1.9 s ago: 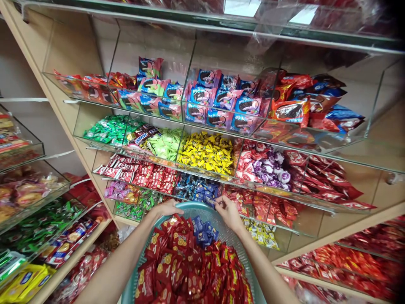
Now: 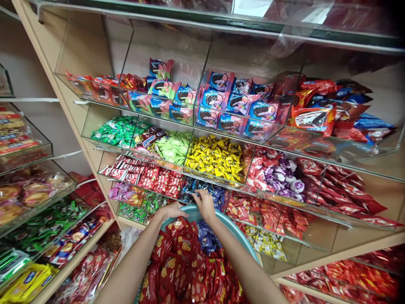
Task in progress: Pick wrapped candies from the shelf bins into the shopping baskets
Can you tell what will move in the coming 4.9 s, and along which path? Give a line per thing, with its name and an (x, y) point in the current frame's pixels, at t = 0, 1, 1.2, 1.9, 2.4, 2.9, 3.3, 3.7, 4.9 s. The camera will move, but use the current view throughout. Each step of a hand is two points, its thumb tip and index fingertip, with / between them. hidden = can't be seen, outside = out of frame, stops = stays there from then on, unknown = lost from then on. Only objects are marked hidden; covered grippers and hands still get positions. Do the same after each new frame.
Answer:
right hand: (194, 194)/(194, 192) (192, 192)/(190, 187) (192, 193)/(189, 188) (192, 194)/(192, 188) (215, 195)/(215, 196) (211, 191)/(210, 197) (214, 189)/(213, 192) (201, 183)/(200, 187) (193, 182)/(193, 186)

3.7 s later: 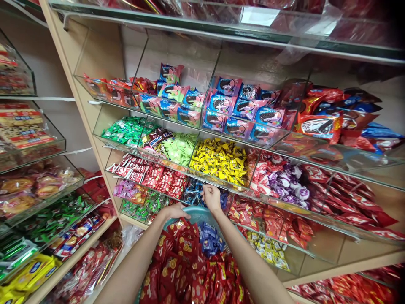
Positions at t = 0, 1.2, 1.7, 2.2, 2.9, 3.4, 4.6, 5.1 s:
teal plastic basket of candies: (200, 266) (200, 265) (201, 266) (199, 269) (199, 270) (199, 270) (200, 274) (200, 274)
right hand: (204, 184)/(204, 189) (197, 183)/(196, 187) (200, 184)/(199, 191) (206, 188)/(204, 189) (212, 197)/(213, 198) (216, 197)/(215, 201) (217, 229)/(216, 226) (207, 234)/(209, 224)

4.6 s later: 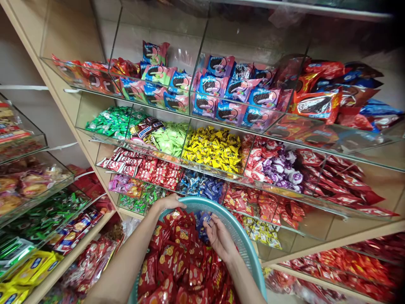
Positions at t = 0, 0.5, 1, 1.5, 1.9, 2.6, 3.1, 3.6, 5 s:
right hand: (212, 217)/(211, 214) (202, 222)/(204, 213) (214, 217)/(215, 219) (224, 218)/(224, 219) (224, 227)/(226, 222) (229, 231)/(224, 230) (222, 215)/(217, 211) (214, 188)/(214, 185) (198, 211)/(199, 211)

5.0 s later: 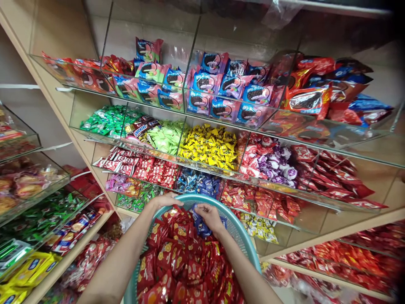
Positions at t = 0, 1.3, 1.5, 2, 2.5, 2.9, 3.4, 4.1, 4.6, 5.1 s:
blue wrapped candy: (195, 210) (187, 206) (183, 204) (183, 205) (206, 199) (210, 215) hidden hidden hidden hidden
blue wrapped candy: hidden hidden hidden hidden hidden hidden hidden hidden (210, 187) (198, 209)
left hand: (184, 205)/(182, 204) (177, 200)/(179, 196) (180, 202)/(182, 198) (178, 201)/(179, 199) (180, 199)/(182, 197) stops
right hand: (196, 209)/(196, 209) (186, 203)/(185, 203) (182, 202)/(180, 202) (190, 205)/(191, 214) (211, 201)/(209, 204) (217, 219)/(210, 214) (210, 193)/(207, 192) (201, 191)/(205, 188) (214, 186)/(214, 190) (203, 205)/(205, 210)

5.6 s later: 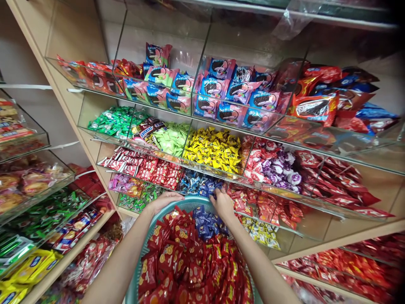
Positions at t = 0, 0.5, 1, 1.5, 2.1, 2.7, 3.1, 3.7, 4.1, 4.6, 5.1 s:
blue wrapped candy: hidden hidden hidden (195, 203) (185, 208) (216, 216) hidden hidden hidden hidden hidden
right hand: (212, 195)/(214, 194) (211, 194)/(214, 191) (212, 193)/(214, 193) (200, 205)/(202, 205) (192, 206)/(192, 209) (220, 210)/(221, 214) (217, 199)/(217, 201) (215, 186)/(213, 185) (217, 189)/(215, 190) (195, 202)/(196, 204) (195, 204)/(194, 209)

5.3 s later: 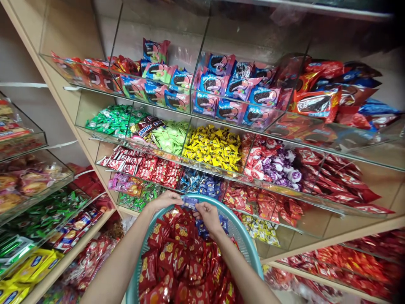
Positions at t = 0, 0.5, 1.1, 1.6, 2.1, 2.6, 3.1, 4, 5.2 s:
blue wrapped candy: (190, 203) (209, 222) hidden hidden hidden hidden hidden hidden hidden
blue wrapped candy: hidden hidden hidden hidden hidden (207, 194) (194, 206) (199, 203) hidden
right hand: (198, 203)/(197, 208) (215, 227)/(211, 227) (214, 231)/(206, 227) (214, 193)/(212, 193) (216, 186)/(214, 186) (209, 199)/(210, 194) (201, 201)/(194, 209) (204, 204)/(205, 207) (216, 195)/(214, 195)

